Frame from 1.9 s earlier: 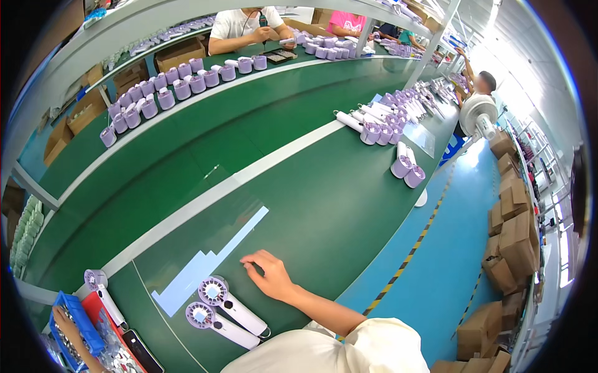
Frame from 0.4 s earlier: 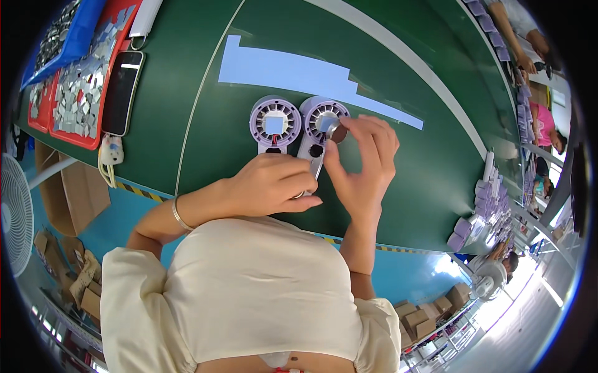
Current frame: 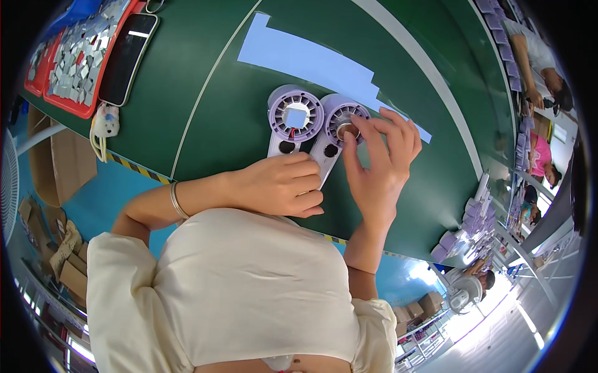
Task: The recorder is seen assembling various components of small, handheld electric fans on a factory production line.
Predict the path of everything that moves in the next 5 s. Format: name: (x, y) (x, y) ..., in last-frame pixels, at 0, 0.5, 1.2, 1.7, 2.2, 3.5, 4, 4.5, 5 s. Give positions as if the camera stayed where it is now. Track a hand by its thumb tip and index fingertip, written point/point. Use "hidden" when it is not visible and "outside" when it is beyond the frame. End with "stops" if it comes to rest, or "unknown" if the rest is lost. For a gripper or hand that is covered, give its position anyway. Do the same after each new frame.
purple handheld fan: (292, 131) (292, 131) (292, 131) (292, 131) (292, 131) (278, 147) (285, 152) (280, 149) (279, 152)
purple handheld fan: (334, 138) (335, 140) (336, 140) (337, 139) (334, 143) (315, 166) stops
round metal cap: (348, 132) (349, 131) (350, 130) (352, 125) (353, 130) (334, 130) stops
round metal cap: hidden hidden hidden hidden hidden (207, 150) (210, 131) (215, 119) (224, 134)
left hand: (314, 208)/(301, 194) (312, 204)/(305, 191) (312, 200)/(305, 190) (310, 198)/(302, 191) (310, 196)/(301, 191) (262, 123)/(263, 102) (292, 146)/(297, 88) (295, 147)/(299, 90) (299, 147)/(304, 91)
right hand: (347, 134)/(355, 120) (342, 136)/(356, 118) (338, 136)/(351, 117) (338, 134)/(351, 112) (337, 132)/(354, 115) (301, 144)/(325, 123) (295, 138)/(305, 110) (302, 138)/(307, 112) (306, 132)/(313, 107)

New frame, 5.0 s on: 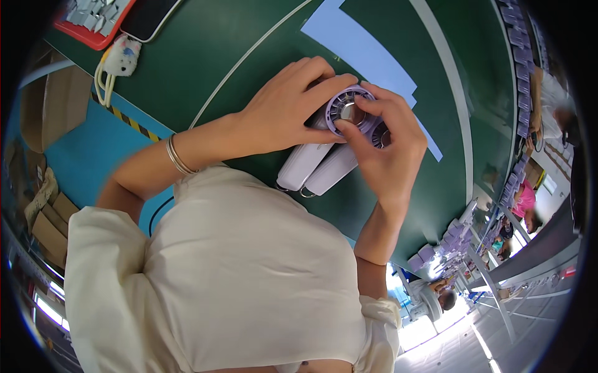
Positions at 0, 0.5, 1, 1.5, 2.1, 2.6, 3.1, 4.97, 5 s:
purple handheld fan: (321, 136) (340, 135) (347, 124) (400, 96) (441, 13) outside stops
purple handheld fan: (343, 159) (364, 156) (374, 144) (424, 109) (458, 28) outside stops
purple handheld fan: hidden hidden hidden hidden hidden (435, 265) (428, 251) (360, 118) (359, 118)
purple handheld fan: hidden hidden hidden hidden hidden (427, 274) (420, 264) (361, 158) (360, 158)
round metal cap: (385, 138) (393, 147) (399, 154) (464, 114) (507, 84) (531, 67) (531, 67) hidden hidden
round metal cap: (350, 112) (375, 131) (373, 147) (458, 100) (505, 64) (526, 48) (526, 48) hidden hidden
left hand: (330, 134)/(356, 82) (347, 142)/(359, 86) (340, 115)/(351, 70) unknown
right hand: (345, 122)/(361, 101) (331, 155)/(377, 157) (322, 155)/(359, 154) (388, 120)/(419, 119) (449, 15)/(465, 26) (467, 172)/(479, 183) (419, 236)/(422, 249) (368, 149)/(387, 131) (368, 148)/(387, 130)

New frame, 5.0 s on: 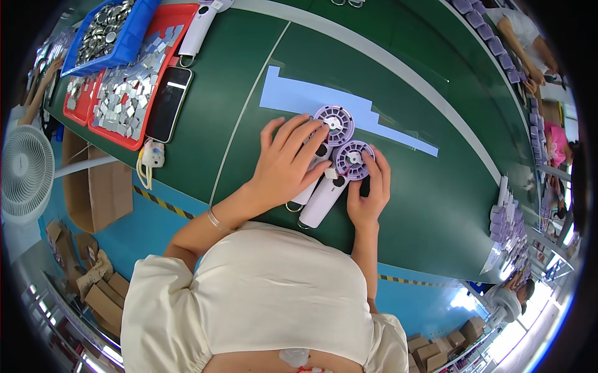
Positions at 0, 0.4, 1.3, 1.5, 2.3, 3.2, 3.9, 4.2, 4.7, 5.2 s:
spiked silver heat sink: hidden hidden hidden hidden hidden hidden (350, 178) (375, 181) (358, 190) (349, 160)
left hand: (322, 167)/(324, 135) (323, 159)/(326, 139) (192, 85)/(182, 72) (98, 86)/(87, 83) (78, 95)/(74, 94) (190, 120)/(193, 114) (327, 186)/(327, 173) (350, 178)/(347, 174) (344, 189)/(344, 179) (309, 198)/(325, 190)
right hand: (359, 174)/(363, 151) (359, 173)/(362, 153) (379, 170)/(395, 151) (384, 168)/(400, 150) (367, 167)/(380, 151) (339, 169)/(352, 155) (363, 182)/(374, 177) (385, 181)/(394, 168) (365, 188)/(375, 169) (358, 164)/(365, 157)

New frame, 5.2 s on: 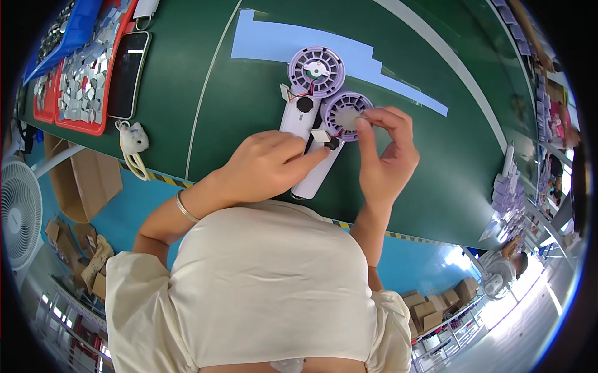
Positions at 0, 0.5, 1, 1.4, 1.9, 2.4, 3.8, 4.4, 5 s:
purple handheld fan: (306, 95) (306, 95) (306, 95) (306, 95) (306, 95) (306, 95) (311, 116) stops
spiked silver heat sink: hidden hidden hidden hidden (251, 119) (253, 138) (318, 75) stops
left hand: (300, 163)/(319, 153) (302, 163)/(322, 153) (304, 162)/(324, 152) (305, 163)/(324, 152) (228, 45)/(333, 54) (234, 48)/(331, 55) (325, 105)/(320, 47) stops
right hand: (359, 122)/(367, 115) (355, 119)/(360, 109) (347, 121)/(355, 109) (349, 123)/(353, 111) (358, 138)/(368, 119) (283, 142)/(272, 119) (337, 70)/(340, 58) (327, 75)/(326, 61) (325, 79)/(328, 56)

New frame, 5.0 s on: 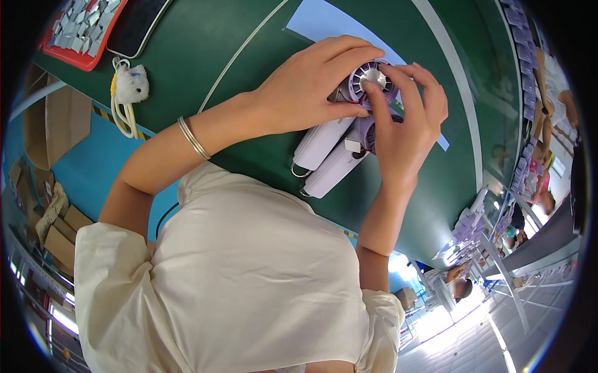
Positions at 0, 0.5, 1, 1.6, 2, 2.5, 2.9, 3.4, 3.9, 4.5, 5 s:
purple handheld fan: (341, 117) (352, 101) stops
purple handheld fan: (351, 156) (351, 156) (368, 141) (370, 143) (367, 143) stops
small blue square pad: hidden hidden (409, 84) (426, 109) (384, 133) (384, 126) stops
left hand: (356, 110)/(381, 56) (338, 182)/(357, 185) (330, 169)/(342, 165) (328, 169)/(342, 167) (329, 168)/(341, 165) (328, 169)/(345, 168) (328, 168)/(342, 167) (328, 168)/(342, 166) (329, 168)/(346, 168) (331, 167)/(345, 167) (328, 168)/(337, 166)
right hand: (368, 87)/(384, 70) (404, 89)/(420, 79) (405, 77)/(411, 76) (429, 113)/(432, 110) (392, 134)/(408, 131) (391, 124)/(404, 128) (393, 124)/(405, 128) (394, 125)/(405, 130) (394, 126)/(406, 131) (410, 110)/(426, 102) (408, 108)/(425, 103)

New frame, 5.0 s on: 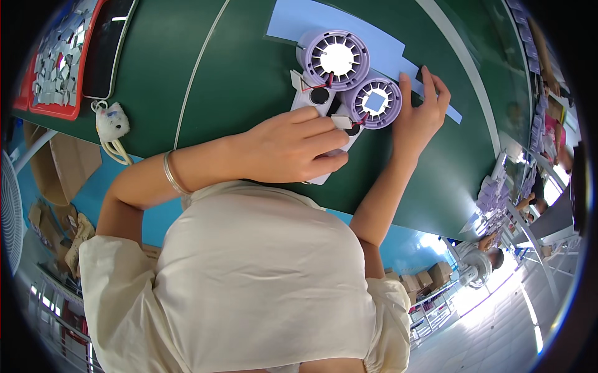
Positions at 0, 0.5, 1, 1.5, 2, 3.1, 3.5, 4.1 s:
purple handheld fan: (355, 125) (347, 121) (339, 123) (351, 124) (356, 122) stops
spiked silver heat sink: (375, 102) (357, 99) (343, 101) (368, 101) hidden hidden hidden hidden
small blue square pad: (375, 102) (356, 99) (342, 100) (368, 101) hidden hidden hidden hidden
small blue square pad: hidden hidden (426, 76) (432, 97) (336, 67) (329, 56) stops
right hand: (401, 75)/(420, 67) (413, 69)/(420, 70) (407, 71)/(411, 69) (424, 96)/(430, 92) (353, 69)/(365, 61) (352, 54)/(369, 58) (353, 55)/(371, 63) (344, 56)/(363, 57)

